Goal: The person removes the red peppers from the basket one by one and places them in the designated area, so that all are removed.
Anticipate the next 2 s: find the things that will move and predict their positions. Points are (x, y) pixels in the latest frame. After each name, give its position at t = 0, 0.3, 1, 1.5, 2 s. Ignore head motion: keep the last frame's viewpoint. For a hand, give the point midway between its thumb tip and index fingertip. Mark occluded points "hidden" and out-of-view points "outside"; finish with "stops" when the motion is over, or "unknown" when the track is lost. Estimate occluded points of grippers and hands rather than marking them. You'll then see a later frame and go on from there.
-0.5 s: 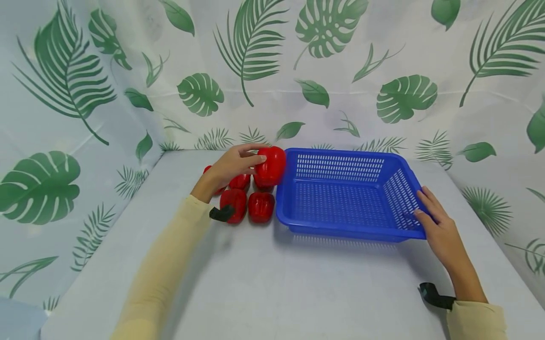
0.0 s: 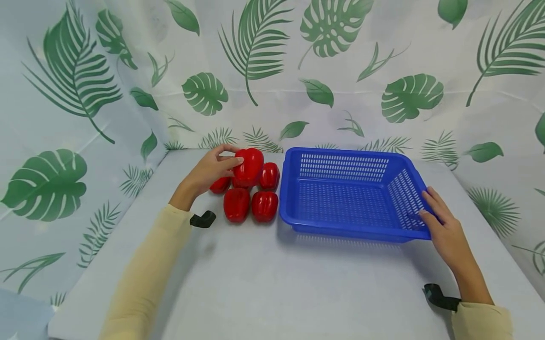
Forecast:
red bell pepper: (248, 167) (236, 172) (206, 191) (207, 203) (209, 205)
left hand: (250, 156) (237, 161) (209, 178) (210, 192) (212, 194)

